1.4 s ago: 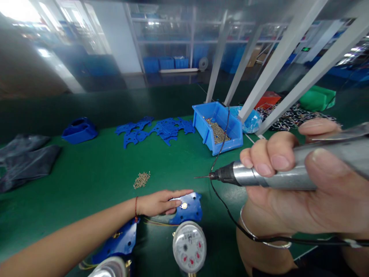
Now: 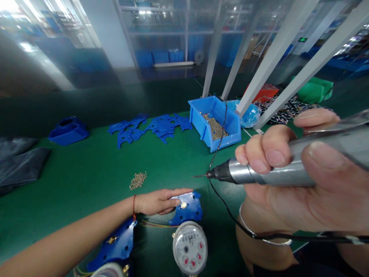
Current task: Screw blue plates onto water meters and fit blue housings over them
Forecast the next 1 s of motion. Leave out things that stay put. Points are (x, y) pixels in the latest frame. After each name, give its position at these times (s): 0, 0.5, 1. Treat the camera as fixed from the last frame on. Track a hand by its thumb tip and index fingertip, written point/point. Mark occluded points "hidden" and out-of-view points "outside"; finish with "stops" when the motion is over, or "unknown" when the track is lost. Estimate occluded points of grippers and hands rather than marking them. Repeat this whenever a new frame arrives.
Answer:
silver and black electric screwdriver: (303, 164) (293, 165) (278, 170)
blue plastic plate: (187, 207) (182, 207) (169, 212)
left hand: (184, 203)/(192, 191) (181, 199)/(187, 187) (138, 175)/(139, 178)

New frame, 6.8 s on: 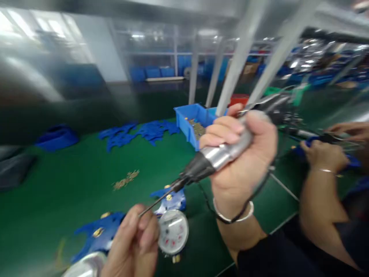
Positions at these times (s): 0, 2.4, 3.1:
silver and black electric screwdriver: (239, 141) hidden (168, 166)
small screw: (139, 215) hidden (130, 209)
left hand: (162, 180)/(159, 196) (169, 249)/(167, 274) (189, 225)/(190, 237)

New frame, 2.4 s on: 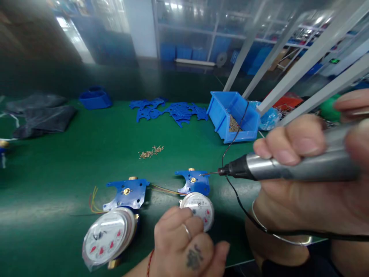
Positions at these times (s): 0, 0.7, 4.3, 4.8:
silver and black electric screwdriver: hidden (263, 143) (247, 134) (246, 140)
small screw: hidden (189, 179) hidden (186, 186)
left hand: (214, 233)/(205, 254) (221, 213)/(219, 225) unknown

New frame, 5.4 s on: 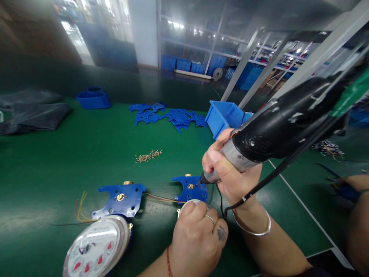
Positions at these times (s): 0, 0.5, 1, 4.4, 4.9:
silver and black electric screwdriver: (248, 146) (247, 146) (307, 140) hidden (349, 149)
left hand: (223, 220)/(220, 233) (221, 220)/(219, 234) (191, 199)/(189, 223) unknown
right hand: (207, 151)/(219, 142) (205, 152)/(217, 147) (270, 143)/(272, 128) (341, 170)/(348, 172) (338, 127)/(315, 124)

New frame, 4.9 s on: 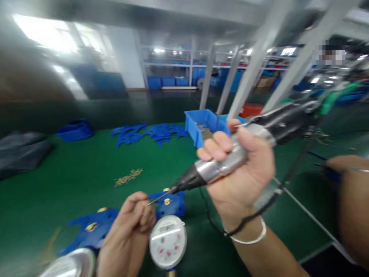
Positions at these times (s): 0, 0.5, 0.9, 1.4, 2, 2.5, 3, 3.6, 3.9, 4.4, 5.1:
silver and black electric screwdriver: (248, 144) (246, 169) (244, 167) (245, 168) (208, 151) (201, 152) (195, 156) (181, 155) (178, 156) (178, 156) (192, 142)
small screw: hidden (138, 217) (141, 214) (110, 231) hidden hidden hidden hidden hidden hidden hidden
left hand: (141, 202)/(145, 198) (134, 208)/(139, 201) (137, 205)/(140, 200) (108, 212)/(133, 214) (183, 234)/(184, 249) (188, 237)/(185, 250) (191, 236)/(185, 249) (192, 234)/(187, 248) (191, 234)/(187, 249) (189, 235)/(186, 248) (192, 250)/(187, 263)
right hand: (236, 127)/(223, 127) (226, 160)/(224, 145) (220, 159)/(223, 144) (211, 163)/(226, 146) (151, 168)/(160, 156) (140, 173)/(151, 160) (137, 174)/(148, 161) (114, 179)/(127, 169) (114, 181)/(128, 169) (117, 180)/(135, 167) (139, 185)/(154, 155)

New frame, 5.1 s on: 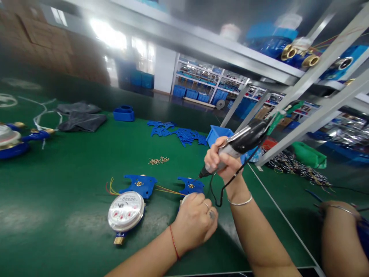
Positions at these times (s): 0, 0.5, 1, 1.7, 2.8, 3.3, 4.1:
silver and black electric screwdriver: (232, 148) (194, 149) (188, 159) stops
right hand: (221, 156)/(218, 146) (192, 158)/(196, 154) (194, 169)/(195, 168) (218, 179)/(212, 178) (220, 178)/(220, 164) (209, 184)/(209, 174) (213, 180)/(211, 175)

